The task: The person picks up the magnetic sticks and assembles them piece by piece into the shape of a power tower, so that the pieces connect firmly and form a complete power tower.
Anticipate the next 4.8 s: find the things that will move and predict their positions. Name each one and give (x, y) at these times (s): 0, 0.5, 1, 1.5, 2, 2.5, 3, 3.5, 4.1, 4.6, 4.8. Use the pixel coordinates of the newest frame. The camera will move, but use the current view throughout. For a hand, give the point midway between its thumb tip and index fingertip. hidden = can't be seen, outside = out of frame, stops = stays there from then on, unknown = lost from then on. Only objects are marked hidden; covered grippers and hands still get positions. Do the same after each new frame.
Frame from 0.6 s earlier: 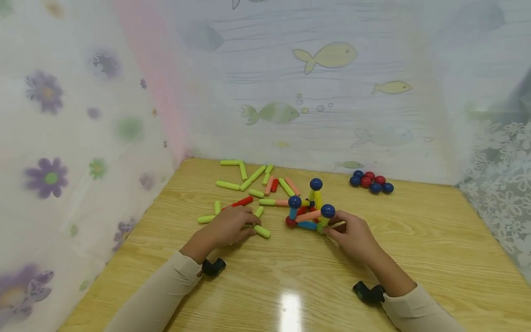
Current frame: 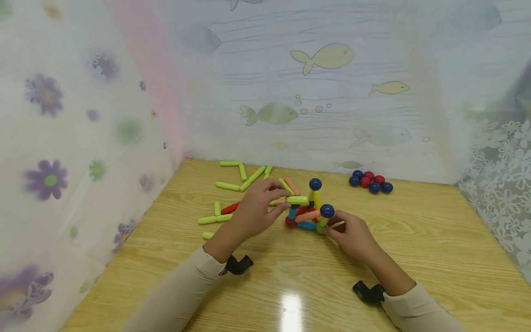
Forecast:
short lime-green stick: (296, 200) (310, 204) (310, 206) (311, 207) (311, 206) (307, 203) (302, 202) (302, 202) (298, 201) stops
long orange stick: hidden hidden hidden hidden hidden hidden hidden (324, 210) (324, 211) (334, 216) (334, 216)
short lime-green stick: hidden hidden hidden hidden hidden hidden hidden (324, 197) (326, 201) (341, 209) (330, 209)
left hand: (288, 202) (302, 202) (303, 205) (307, 206) (305, 203) (301, 207) (305, 205) (291, 207) (234, 228) (224, 242) (224, 240)
right hand: (321, 227) (322, 227) (321, 227) (320, 223) (319, 221) (317, 227) (324, 236) (320, 232) (318, 239) stops

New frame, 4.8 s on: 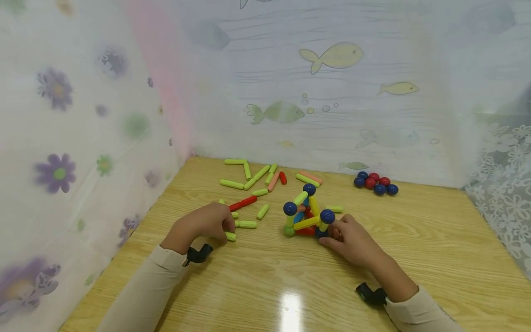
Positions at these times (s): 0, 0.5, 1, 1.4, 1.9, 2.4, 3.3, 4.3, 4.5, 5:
short lime-green stick: (246, 224) (246, 224) (246, 224) (246, 224) (246, 224) (253, 221) (261, 202) (310, 211) stops
short lime-green stick: (334, 209) (292, 194) stops
left hand: (228, 238) (229, 233) (271, 223) (287, 226) (245, 233) (253, 221) (259, 206) (307, 212) (307, 212) (303, 209)
right hand: (322, 240) (329, 231) (335, 215) (334, 217) (335, 225) (335, 227) (325, 230) (320, 231) stops

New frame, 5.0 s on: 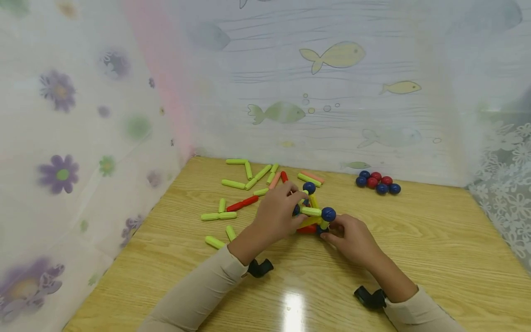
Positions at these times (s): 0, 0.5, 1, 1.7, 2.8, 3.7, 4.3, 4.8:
short lime-green stick: (305, 196) (304, 199) (316, 205) (322, 204) stops
short lime-green stick: (311, 211) (300, 214) (301, 214) (304, 202) hidden hidden (303, 202) (303, 202)
short lime-green stick: hidden hidden hidden (265, 208) (315, 215) stops
left hand: (305, 208) (291, 207) (296, 202) (264, 212) (314, 216) (312, 216) (241, 198) (221, 198)

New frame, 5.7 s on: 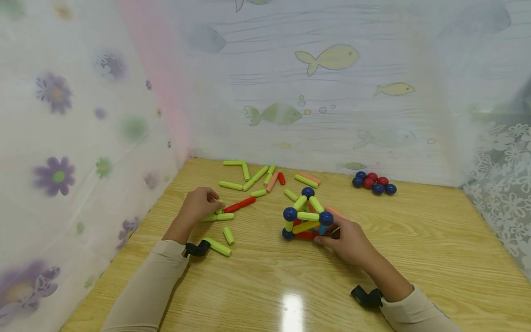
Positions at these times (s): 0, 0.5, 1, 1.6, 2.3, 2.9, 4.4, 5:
short lime-green stick: (219, 207) (218, 198) (282, 196) (293, 202) (292, 202) (291, 202) (288, 199) (287, 195)
blue magnetic ball: (378, 189) (378, 189) (378, 189) (378, 189) (379, 187) (336, 176) (291, 186) (290, 182)
left hand: (219, 202) (218, 199) (281, 199) (294, 210) (293, 210) (292, 210) (237, 205) (220, 217)
right hand: (316, 237) (316, 238) (316, 237) (324, 232) (374, 186) (334, 176) (309, 219) (308, 218)

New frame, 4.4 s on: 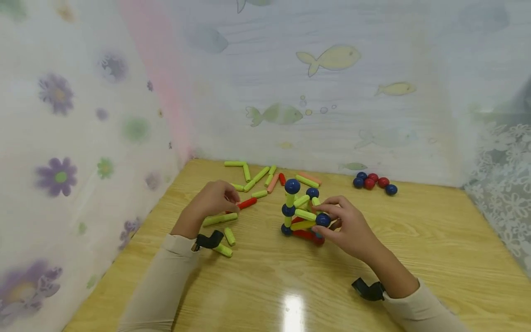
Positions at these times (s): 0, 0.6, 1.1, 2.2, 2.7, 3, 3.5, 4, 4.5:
short lime-green stick: (229, 217) (230, 212) (235, 196) (307, 211) (319, 208) stops
short lime-green stick: (212, 220) (210, 220) (222, 213) (244, 220) stops
red magnetic ball: (369, 184) (369, 184) (369, 184) (369, 184) (369, 184) (369, 184) (369, 184) (371, 191) (343, 174)
left hand: (239, 206) (222, 217) (229, 199) (301, 211) (318, 208) (318, 213) stops
right hand: (310, 219) (309, 218) (309, 217) (307, 219) (308, 222) (310, 222) (365, 184) (369, 189) (341, 175)

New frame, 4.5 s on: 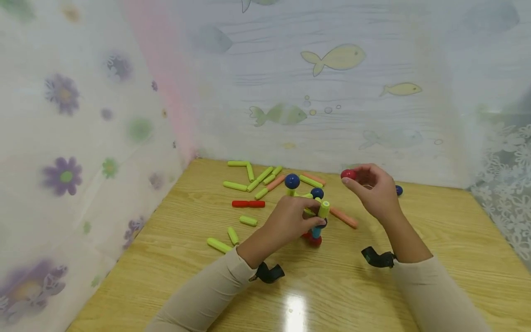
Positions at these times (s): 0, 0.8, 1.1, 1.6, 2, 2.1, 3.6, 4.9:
magnetic stick-and-ball tower: (314, 223) (315, 223) (314, 222) (314, 216) (304, 216) (303, 216) (309, 213) (310, 212)
short lime-green stick: hidden hidden hidden (318, 213) (306, 214) (305, 214) hidden hidden
short lime-green stick: (306, 196) (305, 196) (311, 197) (322, 200) (316, 205) (317, 204) hidden hidden
short lime-green stick: (291, 192) (291, 192) (292, 189) (310, 180) (314, 182) stops
short lime-green stick: (324, 209) (323, 211) (321, 211) (304, 206) (289, 199) (288, 198) stops
short lime-green stick: (248, 220) (248, 220) (248, 220) (249, 220) (249, 219) (251, 218) (323, 210) (322, 209)
blue magnetic ball: (292, 182) (292, 181) (294, 177) (312, 169) (316, 170) stops
red magnetic ball: (348, 175) (328, 197) (325, 198) (308, 193) (291, 186) (289, 185) stops
blue magnetic ball: (361, 184) (361, 184) (361, 184) (361, 184) (361, 184) (361, 184) (361, 184) (343, 183)
left hand: (323, 216) (322, 219) (318, 218) (270, 210) (249, 220) (252, 221) (323, 215) (322, 215)
right hand: (345, 175) (327, 200) (324, 205) (332, 212) (321, 221) (319, 222) (349, 198) (339, 183)

